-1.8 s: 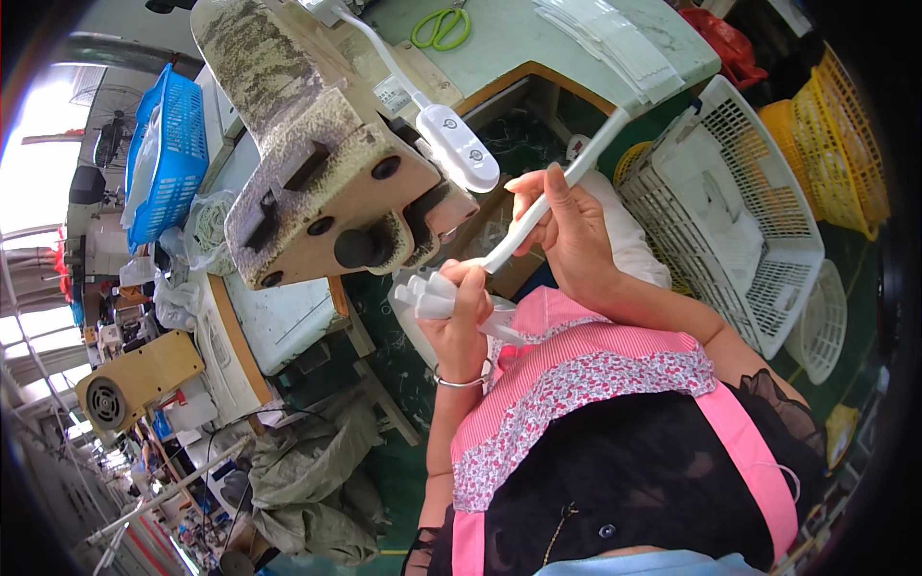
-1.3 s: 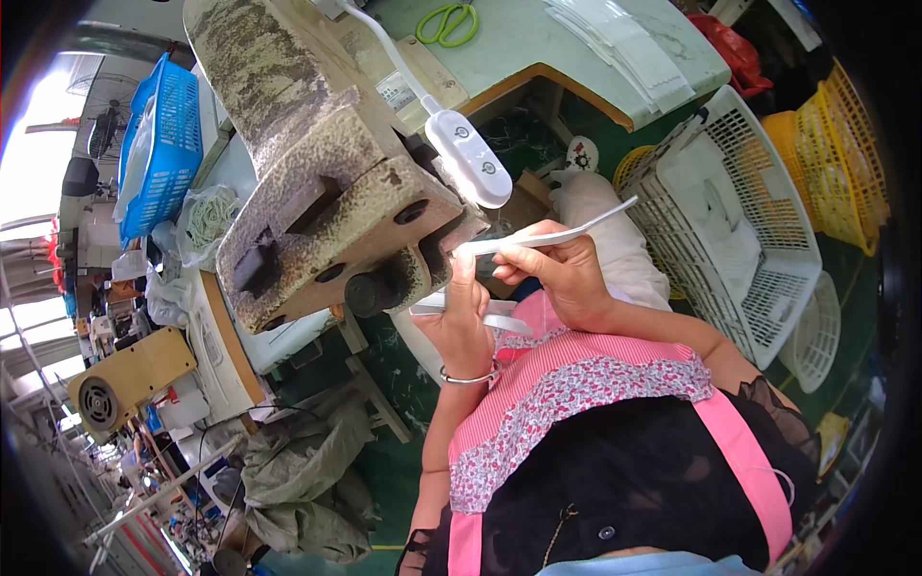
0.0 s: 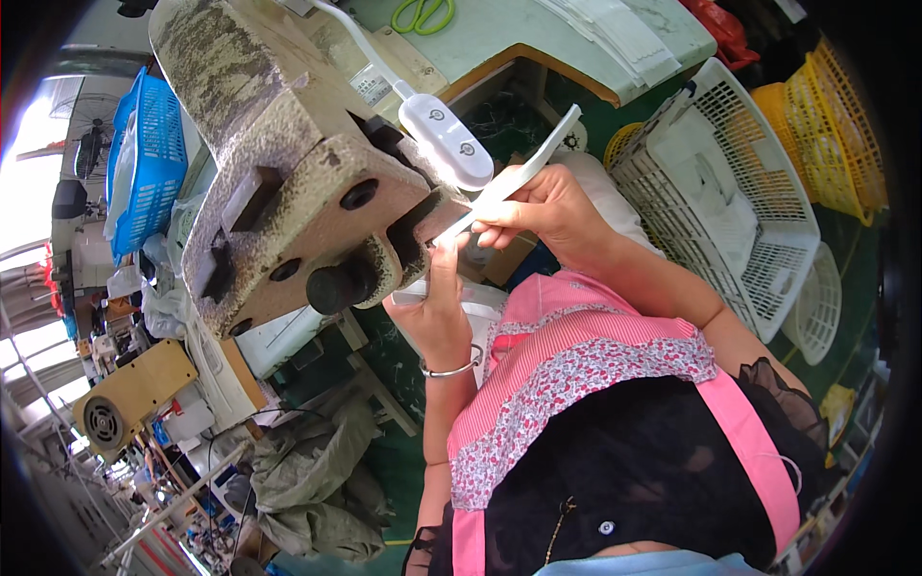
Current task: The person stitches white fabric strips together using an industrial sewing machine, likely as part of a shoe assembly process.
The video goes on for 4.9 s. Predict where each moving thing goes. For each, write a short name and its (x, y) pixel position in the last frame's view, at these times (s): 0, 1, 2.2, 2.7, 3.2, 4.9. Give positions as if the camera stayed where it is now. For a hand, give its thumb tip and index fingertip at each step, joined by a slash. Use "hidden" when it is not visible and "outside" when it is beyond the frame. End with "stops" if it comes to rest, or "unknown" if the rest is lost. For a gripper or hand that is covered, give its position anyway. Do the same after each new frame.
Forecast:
bundle of white strips: (439, 300) (395, 318) (418, 300) (404, 316) (389, 345) (206, 282)
single white strip: (507, 181) (487, 182) (463, 220) (442, 236) (392, 288) hidden
white ribbed fabric sheet: (617, 32) (617, 32) (617, 32) (617, 32) (617, 32) (587, 0)
left hand: (440, 244)/(443, 247) (398, 277)/(406, 274) (429, 249)/(441, 257) (400, 275)/(413, 279) (366, 313)/(380, 316) (229, 286)/(223, 294)
right hand: (493, 210)/(480, 210) (483, 205)/(475, 205) (481, 213)/(469, 211) (482, 205)/(475, 207) (457, 230)/(453, 232) (593, 29)/(602, 24)

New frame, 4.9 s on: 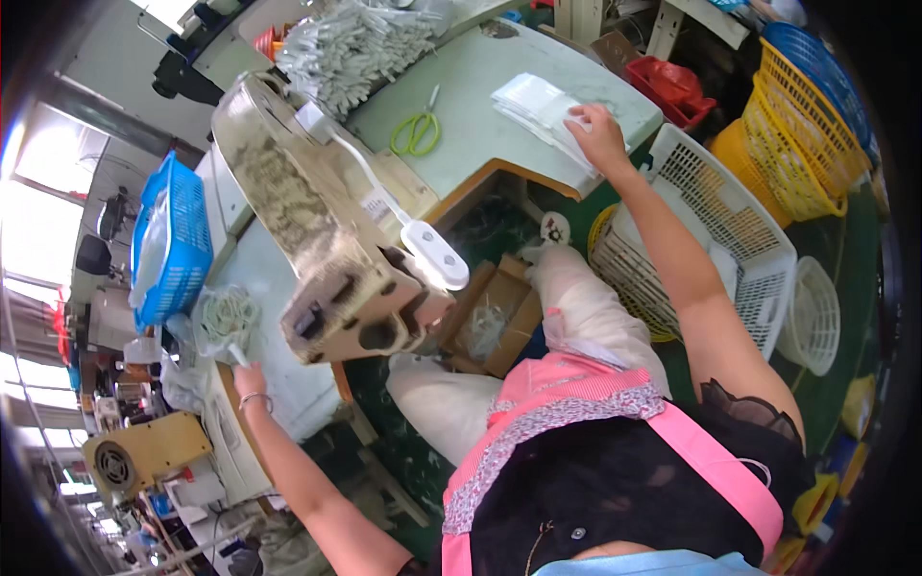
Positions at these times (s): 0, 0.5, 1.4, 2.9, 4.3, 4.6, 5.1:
bundle of white strips: (239, 356) (264, 376) (286, 394) stops
white ribbed fabric sheet: (555, 115) (568, 170) (581, 259) (474, 325) (454, 328) (453, 326) (454, 342)
left hand: (259, 364)/(253, 370) (290, 356)/(262, 363) (520, 338)/(506, 320) (447, 341)/(447, 336) (408, 320)/(375, 301) (419, 321)/(388, 297) (403, 328)/(383, 306)
right hand: (561, 141)/(569, 134) (576, 111)/(589, 90) (593, 262)/(588, 244) (486, 333)/(476, 327) (456, 341)/(459, 339) (453, 346)/(451, 343) (445, 346)/(459, 349)

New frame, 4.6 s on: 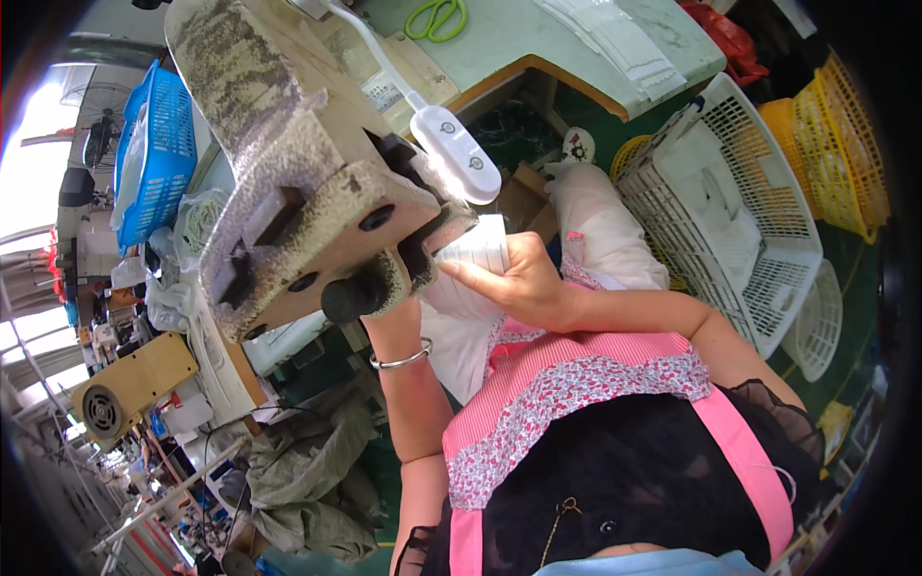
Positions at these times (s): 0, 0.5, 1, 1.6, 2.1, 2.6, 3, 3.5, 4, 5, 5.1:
white ribbed fabric sheet: (464, 266) (462, 289) (452, 299) (455, 304) (503, 293) (539, 213) (534, 203) (509, 218) (476, 245) (481, 248) (481, 254)
left hand: (412, 237)/(371, 206) (391, 245)/(365, 217) (364, 253)/(349, 223) (366, 259)/(353, 246) (439, 262)/(424, 266) (446, 255)/(454, 255) (409, 259)/(404, 255) (364, 278)/(357, 266) (358, 269)/(355, 268) (373, 272)/(366, 268) (393, 280)/(374, 274)
right hand: (453, 272)/(451, 268) (443, 274)/(461, 275) (423, 281)/(428, 286) (431, 286)/(437, 280) (450, 285)/(489, 256) (616, 179)/(590, 161) (606, 170)/(587, 143) (570, 210)/(556, 178) (550, 218)/(538, 191) (569, 218)/(552, 195) (559, 225)/(541, 201)

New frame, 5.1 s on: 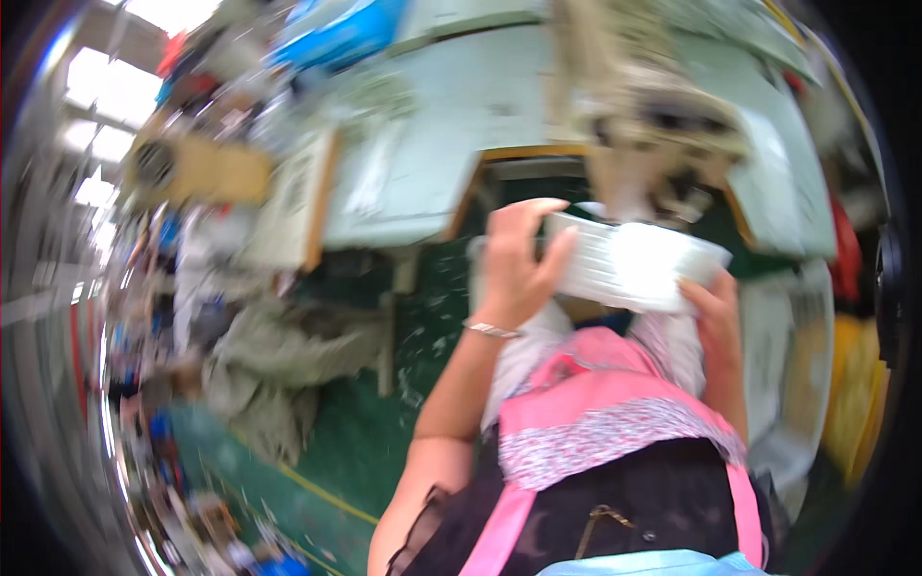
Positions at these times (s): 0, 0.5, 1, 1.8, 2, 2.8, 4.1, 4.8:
white ribbed fabric sheet: (634, 264) (653, 311) (628, 339) (619, 354) (632, 364) (676, 324) (569, 322) (573, 346)
green-handled scissors: (683, 95) (683, 95) hidden hidden hidden hidden (718, 292) (643, 364)
left hand: (570, 231)/(561, 216) (615, 289)/(611, 281) (605, 314)/(606, 310) (606, 369)/(605, 351) (622, 366)/(614, 361) (645, 347)/(640, 344) (521, 333)/(517, 320) (546, 346)/(546, 332)
right hand: (687, 286)/(684, 263) (682, 325)/(683, 313) (668, 346)/(669, 328) (626, 348)/(632, 349) (632, 349)/(629, 346) (680, 279)/(674, 296) (721, 305)/(719, 308) (656, 396)/(665, 347)

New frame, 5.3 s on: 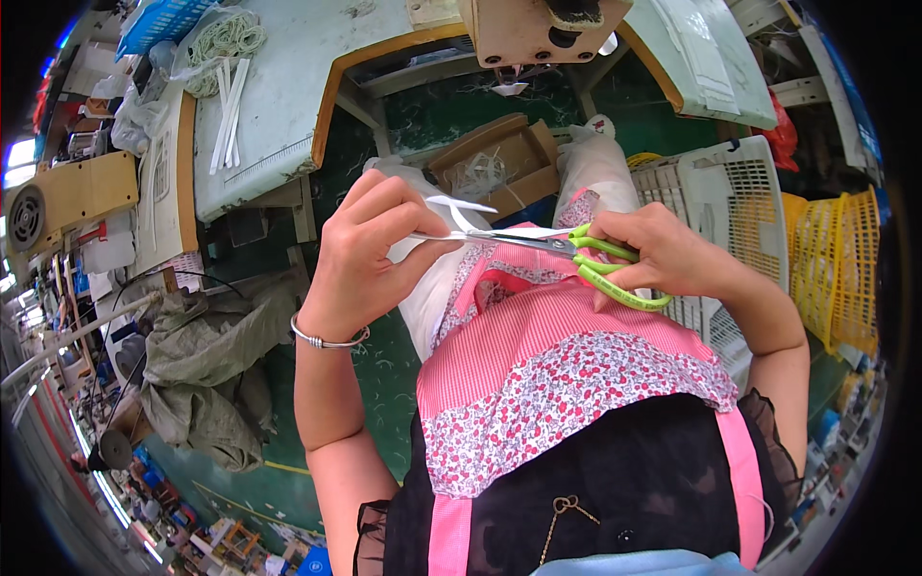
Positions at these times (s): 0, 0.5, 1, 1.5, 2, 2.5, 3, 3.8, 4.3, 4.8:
white ribbed fabric sheet: (497, 235) (512, 231) (516, 228) (519, 215) (583, 245) (596, 181) (577, 128) (561, 119) (545, 123) (529, 128)
green-handled scissors: (583, 255) (598, 248) (596, 250) (609, 200) outside outside stops
left hand: (446, 246)/(439, 231) (460, 241)/(453, 229) (465, 240)/(455, 231) (468, 233)/(458, 220) (521, 246)/(527, 234) (526, 186)/(521, 177) (517, 124)/(501, 116) (483, 107)/(473, 102) (452, 112)/(446, 111) (432, 113)/(428, 112)
right hand: (598, 284)/(601, 248) (610, 284)/(613, 243) (608, 284)/(607, 241) (608, 229)/(610, 222) outside (657, 165)/(625, 144) (638, 115)/(630, 101) (623, 102)/(612, 88) (601, 104)/(590, 91) (585, 101)/(573, 91)

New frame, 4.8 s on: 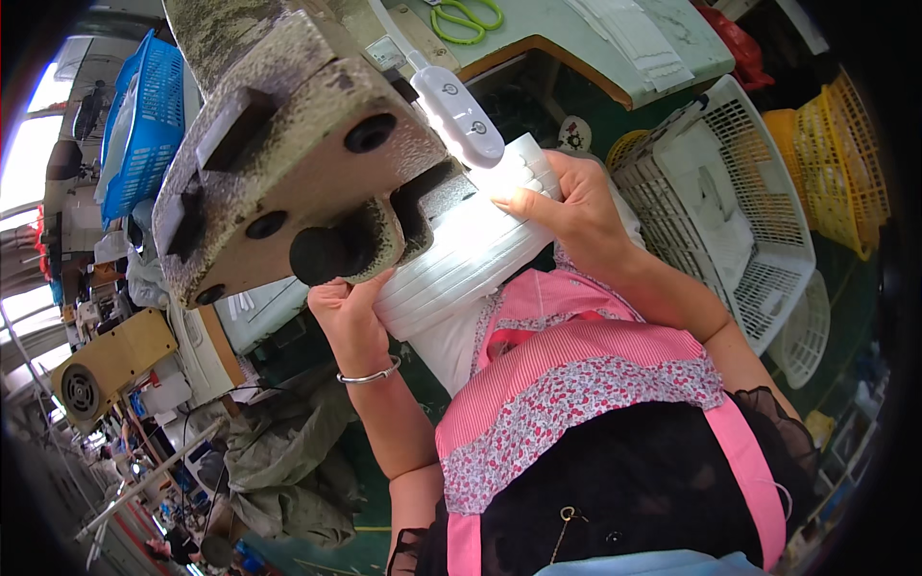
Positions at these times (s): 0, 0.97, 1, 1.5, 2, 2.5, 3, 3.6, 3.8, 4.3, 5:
white ribbed fabric sheet: (468, 242) (416, 288) (418, 289) (487, 258) (485, 250) (473, 261) (459, 275) (437, 272) (433, 275) (418, 271) (479, 279)
left hand: (382, 257)/(379, 253) (354, 296)/(347, 290) (364, 293)/(355, 281) (441, 236)/(448, 243) (418, 242)/(430, 243) (416, 233)/(422, 239) (412, 235)/(417, 238) (421, 232)/(410, 213) (425, 229)/(401, 198) (415, 232)/(394, 192) (429, 231)/(429, 232)
right hand: (507, 200)/(496, 185) (433, 243)/(444, 248) (433, 245)/(448, 249) (482, 234)/(487, 223) (477, 235)/(472, 220) (460, 238)/(459, 226) (459, 240)/(459, 240) (445, 245)/(459, 252) (441, 244)/(459, 258) (432, 249)/(453, 262) (447, 241)/(479, 235)

